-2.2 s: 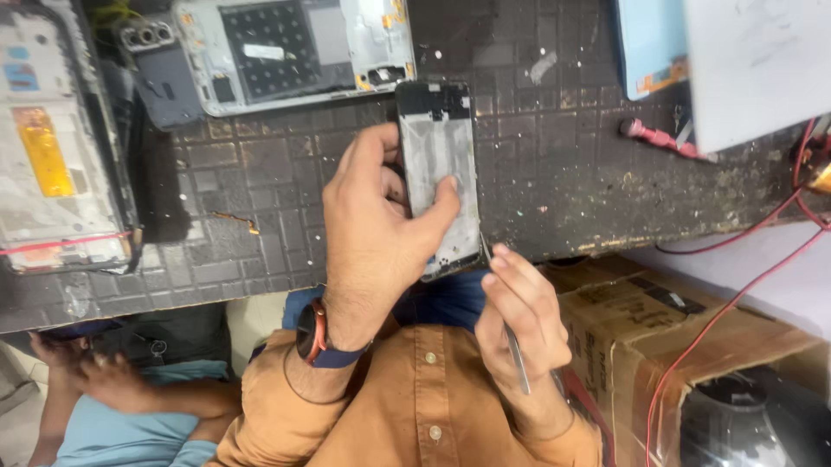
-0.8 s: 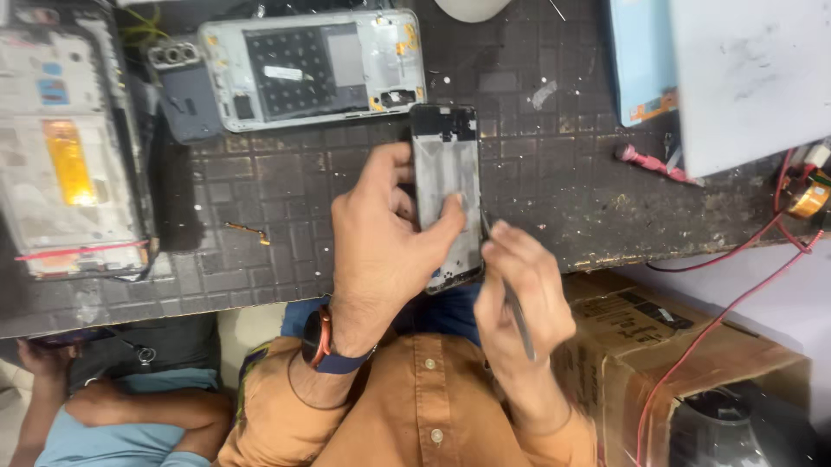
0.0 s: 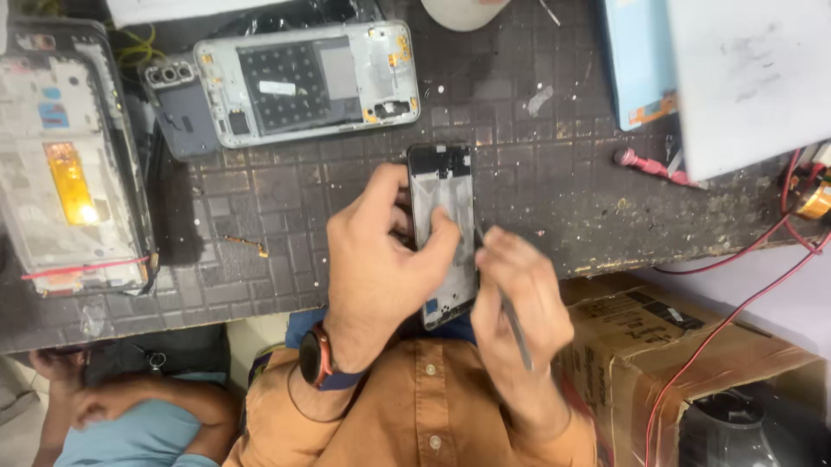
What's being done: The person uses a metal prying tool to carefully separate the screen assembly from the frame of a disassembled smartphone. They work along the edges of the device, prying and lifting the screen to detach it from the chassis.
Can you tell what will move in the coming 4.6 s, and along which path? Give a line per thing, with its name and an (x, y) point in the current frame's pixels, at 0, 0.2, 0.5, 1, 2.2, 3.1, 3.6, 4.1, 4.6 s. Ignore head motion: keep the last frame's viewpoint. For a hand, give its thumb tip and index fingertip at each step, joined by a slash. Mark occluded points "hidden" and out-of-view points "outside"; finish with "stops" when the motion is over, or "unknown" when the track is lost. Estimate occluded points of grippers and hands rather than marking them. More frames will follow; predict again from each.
black and silver phone chassis: (444, 236) (444, 239) (446, 239) (448, 239) (442, 237) (443, 246) (439, 251) (443, 261) (449, 285)
thin metal prying tool: (505, 298) (507, 284) (511, 294) (511, 257) (541, 184) (591, 134) (448, 153) (463, 168) (581, 166)
left hand: (442, 207)/(425, 186) (445, 208)/(425, 169) (444, 212)/(429, 170) (448, 217)/(401, 129) (441, 212)/(407, 124) (444, 224)/(403, 127) (442, 226)/(406, 140) (446, 246)/(424, 151) (329, 370)/(428, 216)
right hand: (492, 257)/(487, 252) (492, 248)/(489, 244) (497, 240)/(490, 240) (495, 230)/(493, 223) (494, 164)/(494, 157) (525, 146)/(517, 148) (477, 162)/(485, 150) (462, 197)/(471, 171) (551, 191)/(528, 182)

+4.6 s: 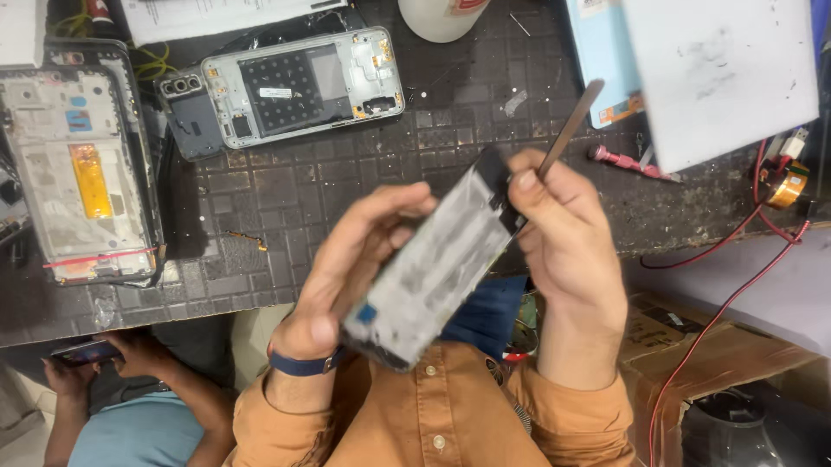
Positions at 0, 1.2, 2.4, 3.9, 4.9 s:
black and silver phone chassis: (435, 259) (403, 251) stops
thin metal prying tool: (556, 150) (548, 272) (517, 304) (517, 268) (535, 233)
left hand: (320, 318)/(414, 195) (465, 270)/(436, 198) (458, 263)/(430, 191) (457, 266)/(437, 190) (455, 270)/(438, 195)
right hand: (530, 174)/(510, 168) (540, 259)/(551, 260) (495, 262)/(504, 265) (491, 235)/(502, 233) (497, 203)/(510, 213)

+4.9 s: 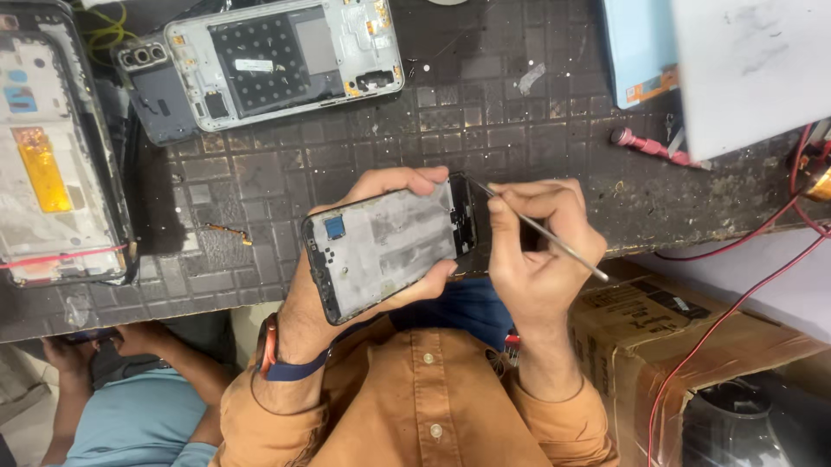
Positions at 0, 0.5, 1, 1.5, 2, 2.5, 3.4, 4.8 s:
thin metal prying tool: (539, 230) (535, 231) (528, 235) (539, 286) (547, 300) (522, 307) (510, 305) (520, 270)
right hand: (498, 195)/(513, 206) (491, 195)/(510, 211) (477, 199)/(498, 215) (495, 243)/(512, 264) (496, 263)/(514, 280) (486, 260)/(505, 277) (480, 256)/(496, 275) (478, 214)/(495, 237)

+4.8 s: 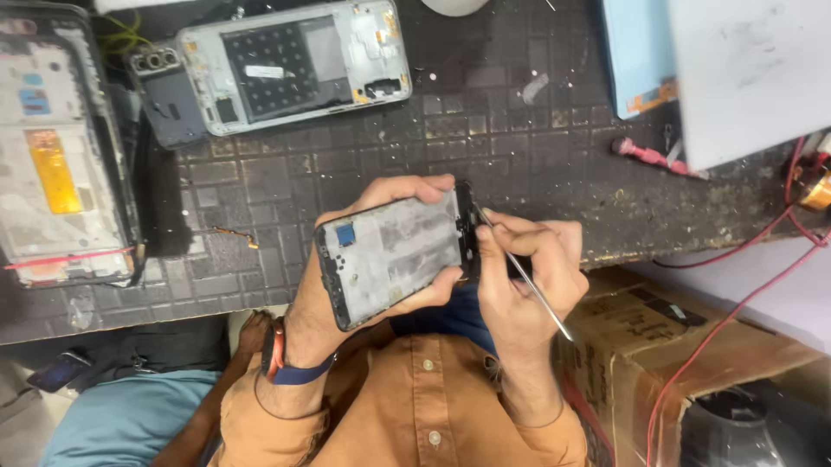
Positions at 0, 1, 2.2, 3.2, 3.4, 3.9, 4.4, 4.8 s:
black and silver phone chassis: (396, 253) (399, 258) (395, 262) (422, 290) (468, 285) (472, 273) (388, 183) (378, 206)
thin metal prying tool: (523, 272) (547, 256) (514, 277) (589, 223) (577, 182) (583, 221) (590, 259) (515, 283)
left hand: (459, 276)/(437, 193) (458, 287)/(443, 201) (456, 289)/(438, 204) (492, 346)/(457, 200) (488, 332)/(444, 202) (488, 294)/(485, 250) (423, 183)/(398, 168) (408, 197)/(390, 193)
right hand: (481, 216)/(499, 239) (495, 208)/(516, 206) (479, 221)/(499, 243) (565, 226)/(527, 246) (567, 171)/(531, 193) (586, 164)/(550, 177) (558, 229)/(577, 222) (493, 256)/(518, 274)

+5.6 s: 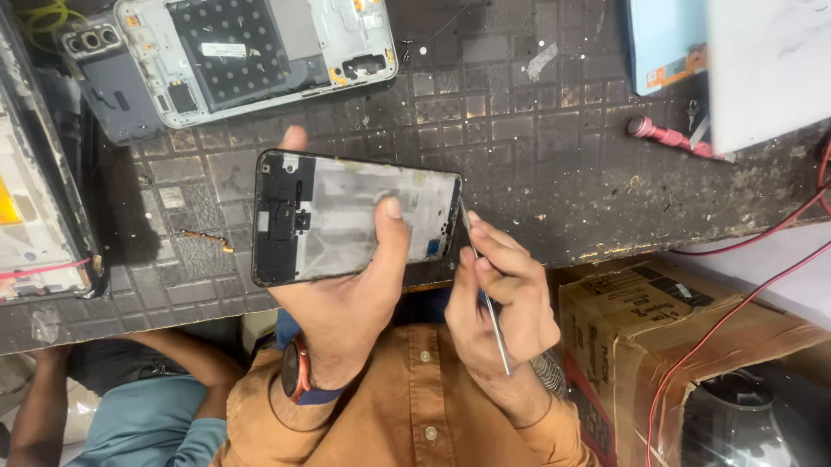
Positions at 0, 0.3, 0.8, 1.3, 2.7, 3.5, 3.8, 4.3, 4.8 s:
black and silver phone chassis: (357, 217) (356, 214) (352, 211) (353, 204) (343, 208) (355, 206) (375, 190) stops
thin metal prying tool: (484, 285) (484, 278) (484, 297) (520, 263) (445, 179) (686, 177) (623, 264) (542, 312) (528, 316)
left hand: (394, 206)/(304, 146) (391, 204)/(310, 156) (389, 202)/(310, 156) (389, 201)/(318, 146) (383, 202)/(303, 157) (384, 201)/(300, 144) (403, 189)/(324, 118) (408, 187)/(325, 107) (407, 184)/(324, 113)
right hand: (464, 246)/(482, 273) (466, 233)/(480, 260) (464, 243)/(480, 272) (479, 218)/(510, 246) (452, 187)/(472, 186) (688, 202)/(654, 217) (580, 257)/(587, 253) (522, 296)/(550, 293) (507, 294)/(525, 288)

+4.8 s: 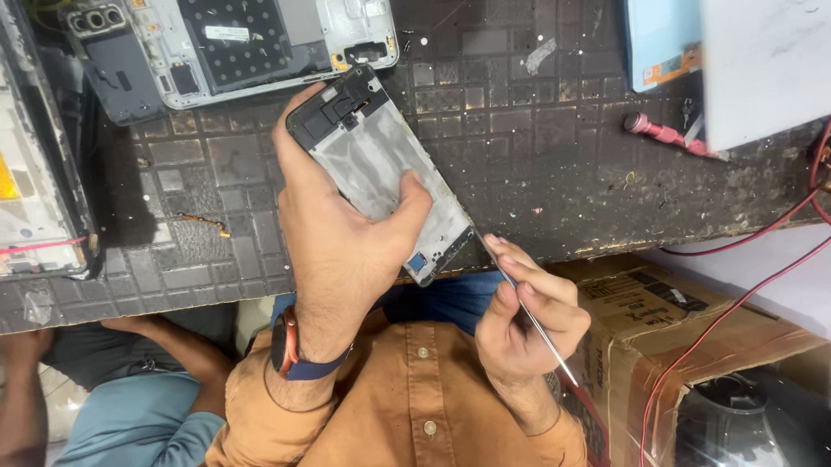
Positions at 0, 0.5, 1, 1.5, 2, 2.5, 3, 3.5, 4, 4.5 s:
thin metal prying tool: (526, 306) (510, 309) (501, 302) (506, 307) (501, 301) (518, 324) (516, 300) (519, 302) (561, 299) (551, 306)
left hand: (408, 171)/(327, 97) (408, 171)/(326, 97) (406, 173)/(322, 106) (410, 171)/(322, 110) (407, 171)/(307, 108) (409, 173)/(315, 101) (410, 170)/(320, 105) (407, 169)/(305, 99) (415, 180)/(336, 107) (415, 179)/(328, 105)
right hand: (505, 284)/(523, 277) (490, 280)/(514, 288) (480, 270)/(499, 278) (482, 263)/(500, 271) (479, 261)/(494, 274) (491, 260)/(505, 274) (488, 251)/(500, 270) (491, 247)/(508, 264) (503, 255)/(534, 253) (491, 267)/(525, 266)

